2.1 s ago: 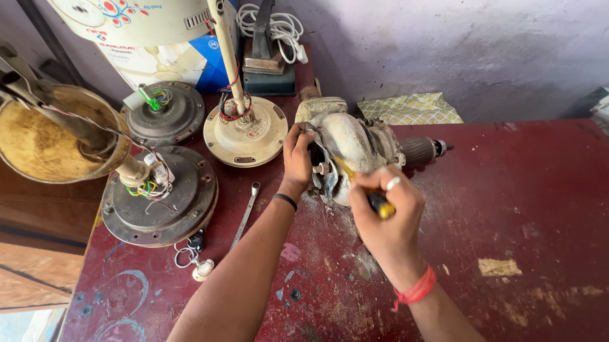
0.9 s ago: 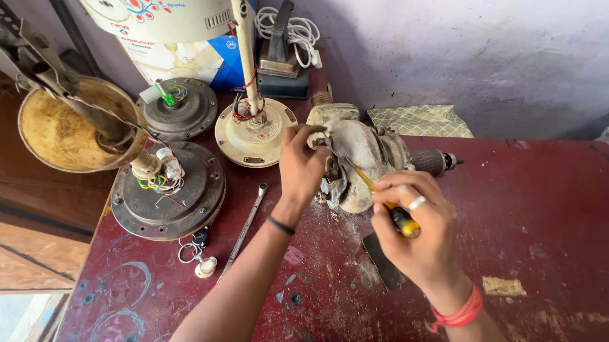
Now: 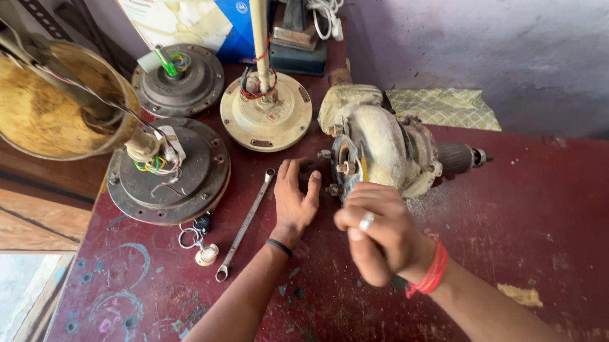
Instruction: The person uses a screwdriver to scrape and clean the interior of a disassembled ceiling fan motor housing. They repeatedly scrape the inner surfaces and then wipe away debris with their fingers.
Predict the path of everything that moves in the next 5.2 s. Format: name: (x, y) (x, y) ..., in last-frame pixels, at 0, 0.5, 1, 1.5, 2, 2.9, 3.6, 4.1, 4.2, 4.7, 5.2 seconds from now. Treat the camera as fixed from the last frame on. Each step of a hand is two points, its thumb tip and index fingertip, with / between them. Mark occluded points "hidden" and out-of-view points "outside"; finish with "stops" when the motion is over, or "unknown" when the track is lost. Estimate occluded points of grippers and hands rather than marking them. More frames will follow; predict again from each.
yellow and black screwdriver: (365, 182) (376, 191) (364, 184) (372, 183) (376, 189) (382, 180) (392, 194) (392, 182) (396, 188) (394, 180) (400, 197)
grey metal motor housing with rotor: (385, 147) (385, 147) (385, 150) (389, 152) (386, 151) (388, 153) (390, 160) (395, 156) (393, 157) (397, 155) (403, 162)
left hand: (316, 173)/(306, 164) (316, 174)/(304, 162) (342, 120)/(329, 106) (345, 130)/(350, 115) (342, 131)/(343, 123) (341, 130)/(342, 126) stops
right hand: (347, 235)/(350, 247) (368, 223)/(366, 238) (353, 223)/(354, 235) (372, 234)/(368, 235) (400, 222)/(383, 229) (418, 212)/(400, 223) (440, 213)/(420, 224) (433, 205)/(417, 220) (450, 204)/(431, 217) (451, 203)/(435, 216) (450, 206)/(429, 220)

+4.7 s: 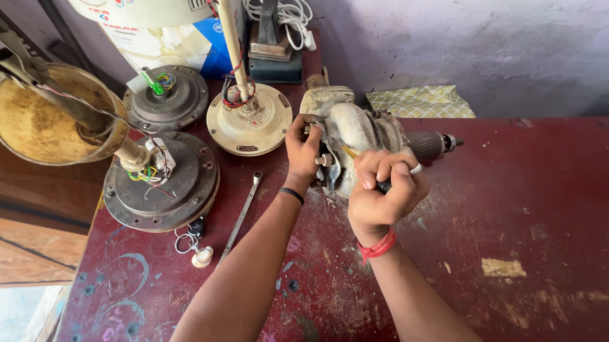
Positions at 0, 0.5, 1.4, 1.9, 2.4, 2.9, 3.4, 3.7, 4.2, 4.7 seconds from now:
yellow and black screwdriver: (357, 159) (362, 172) (461, 239) (445, 252) (441, 255) (416, 247) (417, 241) (397, 192) (349, 182) (355, 164)
right hand: (405, 172)/(395, 186) (403, 174)/(389, 190) (549, 270)/(524, 280) (495, 240)/(481, 251) (486, 240)/(471, 249) (479, 233)/(464, 241) (481, 238)/(464, 247) (441, 220)/(429, 245) (343, 220)/(357, 226) (365, 190)/(369, 204)

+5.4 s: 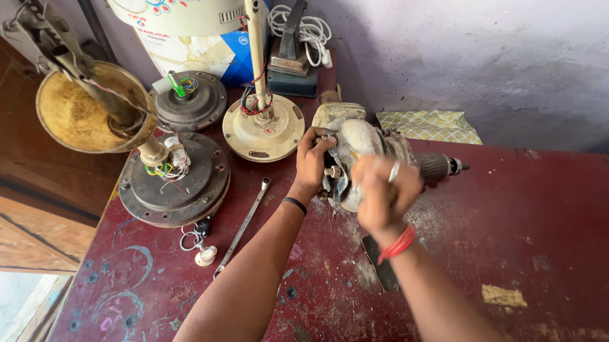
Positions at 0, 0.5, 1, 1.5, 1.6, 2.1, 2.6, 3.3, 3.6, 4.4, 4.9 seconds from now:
yellow and black screwdriver: (357, 159) (352, 68) (353, 61) (354, 69) (357, 68) (354, 66) (347, 79) (336, 78) (341, 77) (352, 68) (347, 66)
grey metal motor housing with rotor: (366, 150) (364, 161) (366, 158) (367, 159) stops
right hand: (374, 155)/(371, 179) (355, 19)/(354, 56) (360, 10)/(354, 54) (365, 14)/(358, 59) (366, 15)/(360, 58) (362, 14)/(357, 56) (352, 14)/(351, 57) (325, 21)/(336, 64) (342, 19)/(339, 65) (372, 13)/(358, 63) (370, 12)/(354, 60)

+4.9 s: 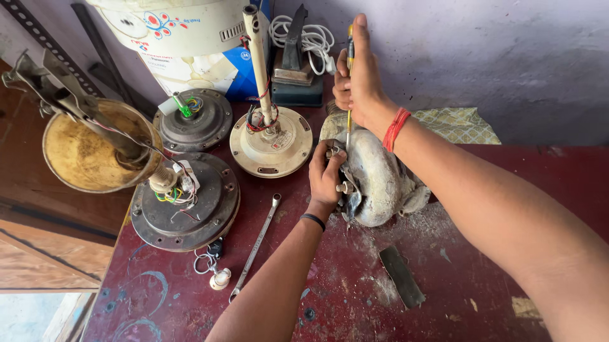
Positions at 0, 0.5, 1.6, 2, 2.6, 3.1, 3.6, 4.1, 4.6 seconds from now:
yellow and black screwdriver: (350, 78) (366, 79) (371, 76) (365, 74) (361, 81) (364, 77) (385, 81) hidden hidden
right hand: (371, 21)/(357, 70) (390, 15)/(370, 69) (390, 21)/(370, 70) (382, 25)/(365, 74) (380, 23)/(365, 73) (383, 20)/(366, 72) (430, 16)/(395, 73) (498, 203)/(492, 218) (451, 221)/(451, 230)

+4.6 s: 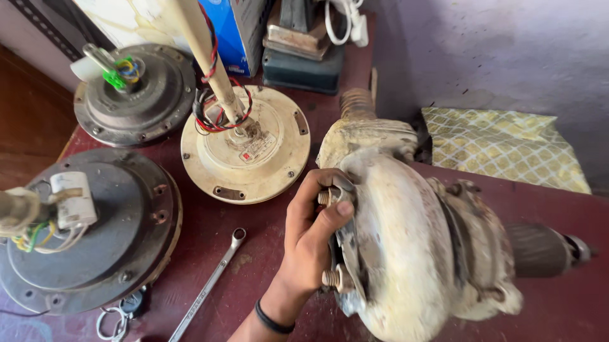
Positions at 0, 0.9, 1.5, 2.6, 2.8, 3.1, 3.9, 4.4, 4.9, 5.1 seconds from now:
grey metal motor housing with rotor: (419, 237) (416, 180) (447, 249) (411, 284) (408, 279) (398, 276) (402, 266) (393, 270) stops
left hand: (347, 208)/(349, 190) (366, 159)/(357, 119) (320, 268)/(325, 245) (387, 318)/(411, 330) (356, 315)/(350, 288) (337, 298)/(327, 231) (366, 320)/(354, 234) (361, 324)/(345, 236) (362, 314)/(339, 226) (361, 314)/(340, 227)
right hand: (514, 291)/(512, 306) outside outside outside outside outside outside outside outside (501, 332)/outside

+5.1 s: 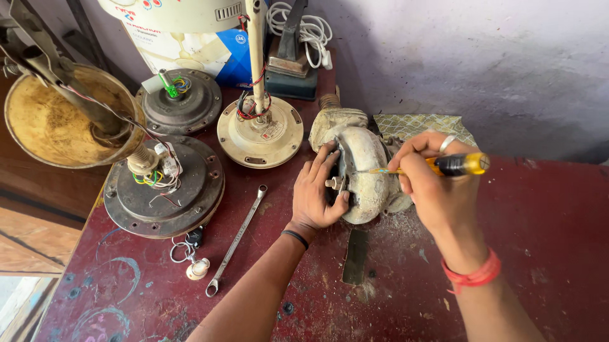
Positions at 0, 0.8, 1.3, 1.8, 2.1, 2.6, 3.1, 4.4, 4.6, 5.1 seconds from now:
yellow and black screwdriver: (423, 168) (405, 168) (398, 163) (395, 158) (391, 150) (392, 158) (378, 157) (423, 155) (424, 177) (433, 214)
right hand: (404, 155)/(398, 159) (390, 175)/(394, 168) (382, 159)/(387, 166) (380, 155)/(387, 165) (378, 155)/(382, 166) (371, 167)/(377, 174) (370, 167)/(372, 168) (394, 159)/(402, 167) (391, 165)/(399, 175) (410, 196)/(412, 199)

